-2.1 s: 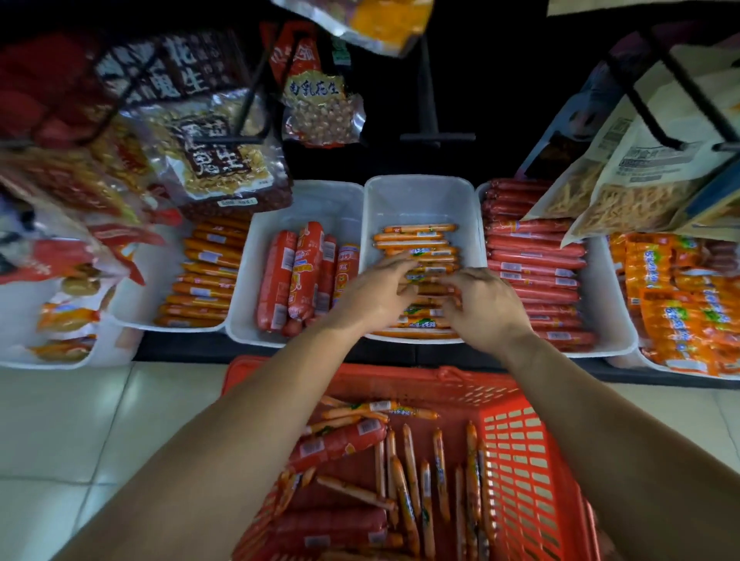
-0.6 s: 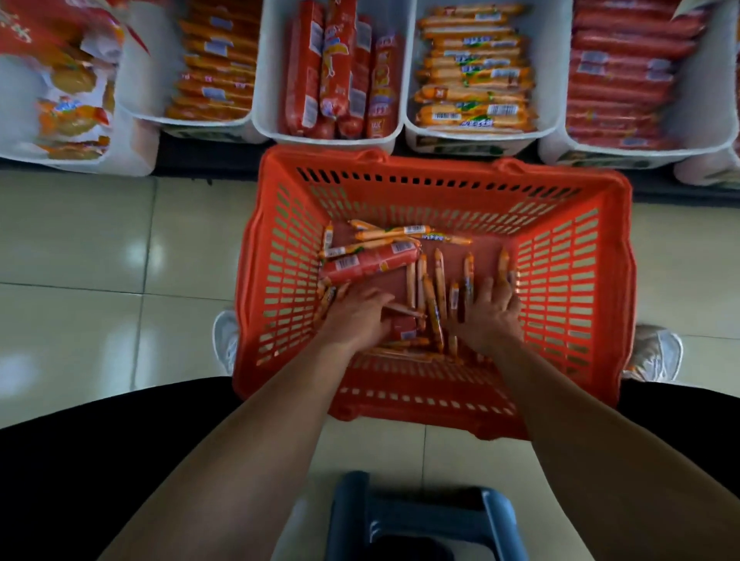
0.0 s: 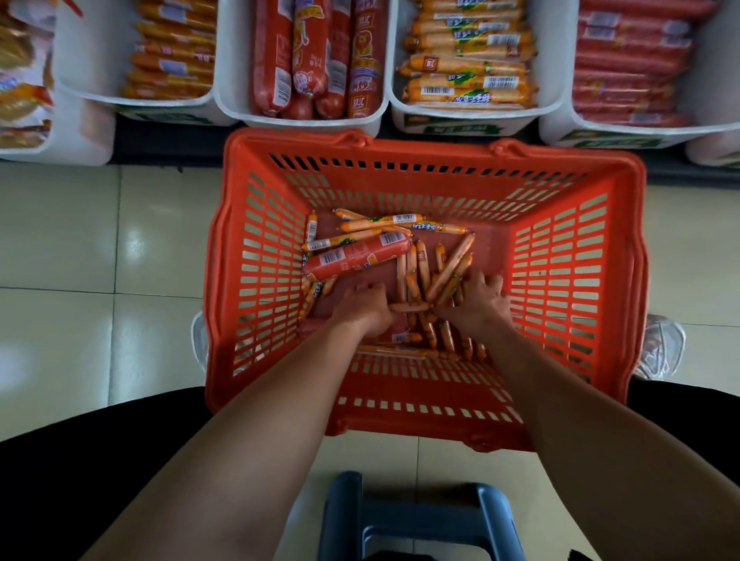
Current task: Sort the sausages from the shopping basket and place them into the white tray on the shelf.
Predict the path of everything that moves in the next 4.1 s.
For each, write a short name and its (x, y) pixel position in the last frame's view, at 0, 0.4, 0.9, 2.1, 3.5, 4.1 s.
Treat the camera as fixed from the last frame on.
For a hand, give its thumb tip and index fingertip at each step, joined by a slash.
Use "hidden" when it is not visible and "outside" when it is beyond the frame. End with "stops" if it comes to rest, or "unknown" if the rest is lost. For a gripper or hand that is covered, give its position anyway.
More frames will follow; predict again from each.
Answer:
bunch of thin orange sausages: (402, 308) (405, 282) (422, 273) (402, 241) (311, 40) (347, 21)
bunch of thin orange sausages: (453, 275) (454, 268) (470, 267) (480, 262) (468, 40) (454, 64)
left hand: (404, 312)/(381, 295) (404, 283)/(389, 285) (438, 293)/(397, 274) (412, 263)/(385, 254) (316, 76)/(313, 66) (352, 64)/(346, 50)
right hand: (431, 307)/(476, 272) (449, 263)/(464, 268) (455, 274)/(471, 262) (466, 267)/(467, 249) (479, 77)/(480, 50) (498, 85)/(459, 59)

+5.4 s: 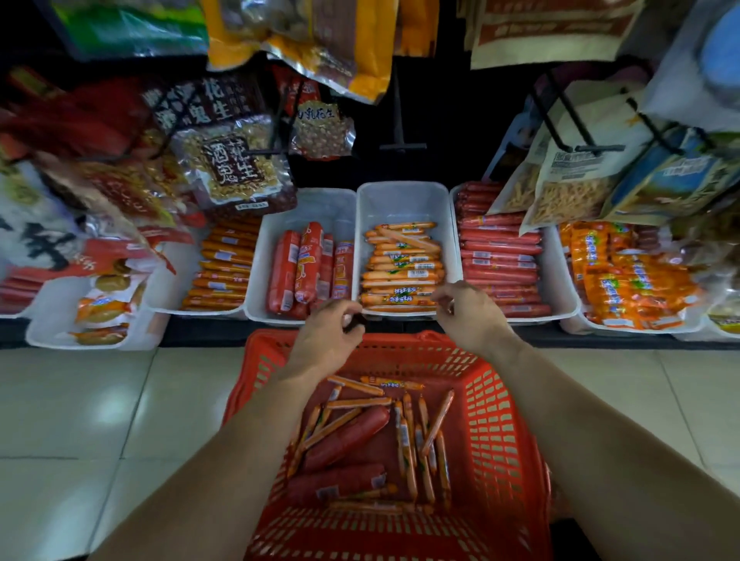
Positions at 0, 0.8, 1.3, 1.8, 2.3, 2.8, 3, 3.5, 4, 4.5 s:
thick red sausage: (347, 437) (349, 436) (350, 438) (362, 447) (315, 412) (218, 346) (243, 323) (281, 283) (347, 274) (343, 273)
thick red sausage: (336, 482) (336, 482) (344, 480) (408, 461) (401, 405) (343, 286) (342, 258) (324, 276) stops
left hand: (362, 329)/(362, 311) (338, 463)/(337, 435) (341, 446)/(339, 425) (372, 469)/(356, 440) (320, 445)/(311, 409) (220, 367)/(213, 350) (241, 341)/(235, 325) (289, 290)/(276, 284) (335, 282)/(324, 281) (338, 413)/(333, 407)
right hand: (440, 309)/(430, 300) (362, 480)/(359, 455) (394, 490)/(386, 459) (423, 487)/(430, 453) (406, 437)/(415, 407) (341, 317)/(362, 300) (327, 278)/(352, 270) (351, 309)/(358, 297) (378, 316)/(379, 301) (413, 396)/(412, 379)

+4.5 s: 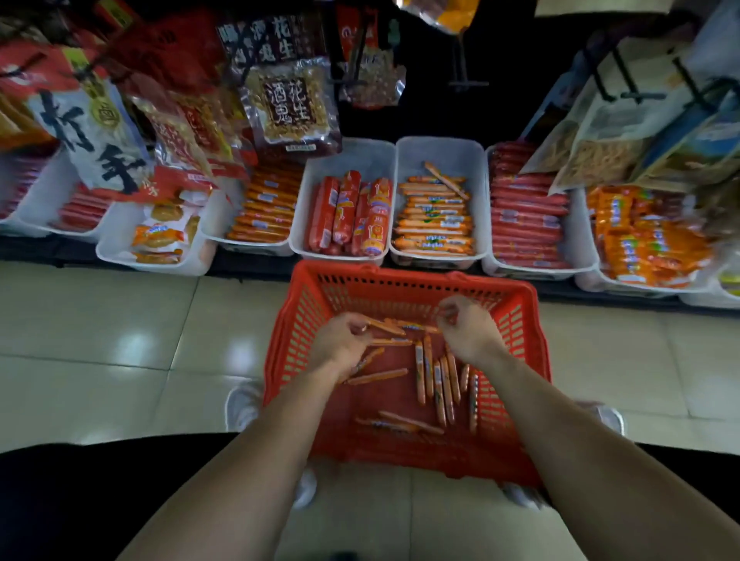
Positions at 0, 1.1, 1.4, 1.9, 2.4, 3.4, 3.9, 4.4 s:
bunch of thin orange sausages: (384, 360) (390, 359) (389, 360) (385, 360) (379, 358) (361, 325) (350, 260) (345, 206)
bunch of thin orange sausages: (442, 379) (433, 373) (427, 369) (418, 371) (409, 375) (428, 345) (470, 260) (450, 194)
left hand: (373, 332)/(368, 329) (381, 370)/(369, 353) (380, 379)/(368, 356) (376, 377)/(369, 362) (379, 374)/(367, 367) (365, 348)/(357, 342) (350, 289)/(343, 277) (348, 230)/(342, 220)
right hand: (441, 322)/(440, 309) (415, 379)/(465, 343) (403, 385)/(446, 346) (403, 387)/(429, 372) (399, 392)/(417, 379) (414, 363)/(426, 361) (454, 280)/(472, 277) (439, 209)/(449, 200)

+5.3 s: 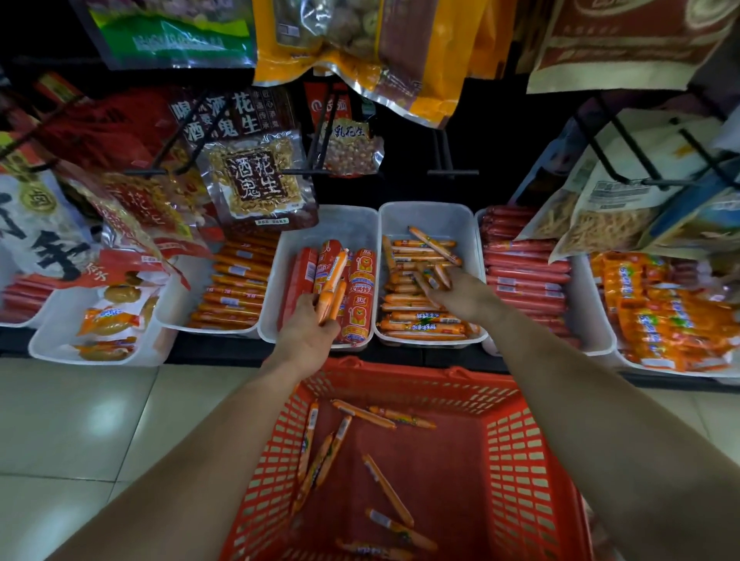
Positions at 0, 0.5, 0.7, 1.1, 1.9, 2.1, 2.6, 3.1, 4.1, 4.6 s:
bunch of thin orange sausages: (332, 289) (337, 283) (335, 283) (328, 282) (335, 282) (351, 278) (446, 273) (449, 278) (414, 286) (414, 286)
bunch of thin orange sausages: (428, 281) (408, 272) (408, 268) (411, 267) (411, 260) (425, 259) stops
left hand: (336, 317)/(329, 302) (338, 309)/(329, 293) (336, 308)/(328, 293) (330, 307)/(322, 292) (335, 307)/(329, 293) (351, 299)/(349, 285) (431, 278)/(441, 268) (455, 286)/(455, 256) (428, 262)/(396, 242) (389, 278)/(390, 271)
right hand: (422, 286)/(437, 287) (405, 284)/(412, 273) (428, 282)/(413, 253) (419, 277)/(423, 271) (446, 283)/(432, 271) (445, 275)/(439, 274) (521, 325)/(518, 319) (499, 311)/(492, 303) (484, 317)/(482, 295) (435, 279)/(435, 261)

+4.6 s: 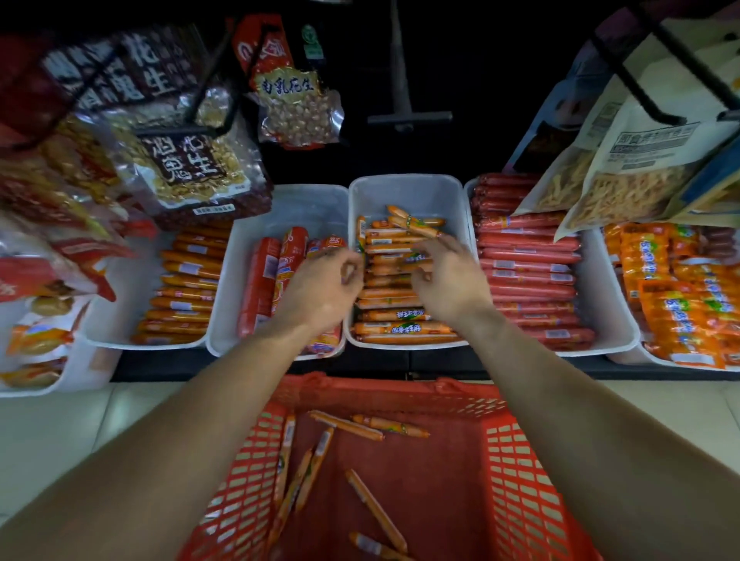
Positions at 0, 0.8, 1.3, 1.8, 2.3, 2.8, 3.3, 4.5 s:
bunch of thin orange sausages: (297, 474) (297, 474) (297, 474) (297, 474) (297, 474) (297, 474) (299, 463) (314, 470)
bunch of thin orange sausages: (377, 520) (377, 520) (377, 520) (377, 520) (377, 520) (377, 520) (365, 520) (384, 504)
left hand: (359, 272)/(361, 263) (274, 270)/(278, 258) (283, 273)/(288, 259) (326, 289)/(328, 276) (326, 349)/(328, 335) (321, 555)/(297, 504) (327, 509)/(279, 458) (327, 495)/(295, 470)
right hand: (416, 270)/(416, 248) (351, 248)/(352, 242) (354, 242)/(350, 241) (426, 292)/(408, 273) (435, 349)/(423, 332) outside/(397, 511) outside/(359, 489) (385, 551)/(393, 511)

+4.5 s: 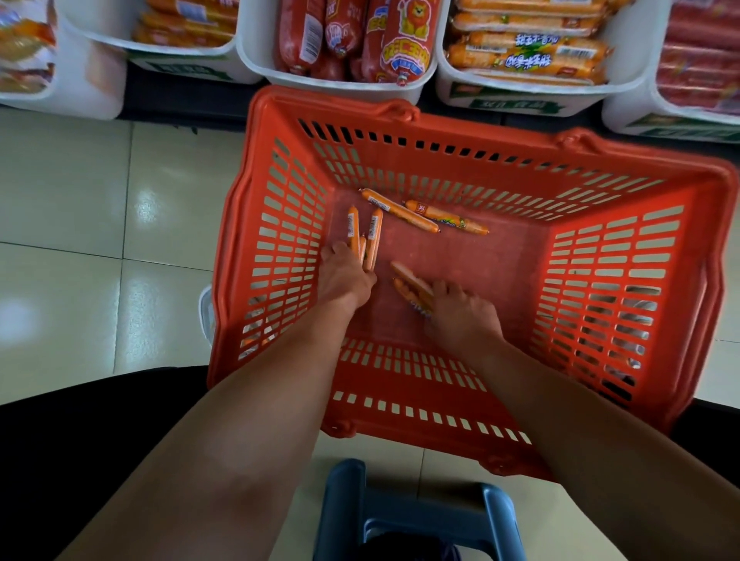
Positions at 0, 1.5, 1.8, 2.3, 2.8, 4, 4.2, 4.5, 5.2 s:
bunch of thin orange sausages: (361, 248) (339, 240) (337, 239) (337, 241) (347, 237) outside outside outside outside
bunch of thin orange sausages: (419, 293) (412, 227) (409, 230) (410, 254) (441, 260) outside outside outside outside
left hand: (372, 272)/(340, 247) (350, 259)/(334, 246) (349, 258)/(332, 246) (351, 257)/(332, 246) (364, 250)/(342, 242) outside outside outside outside
right hand: (425, 322)/(437, 294) (427, 245)/(425, 212) (429, 237)/(429, 210) (408, 274)/(420, 238) (430, 280)/(443, 265) outside outside outside outside

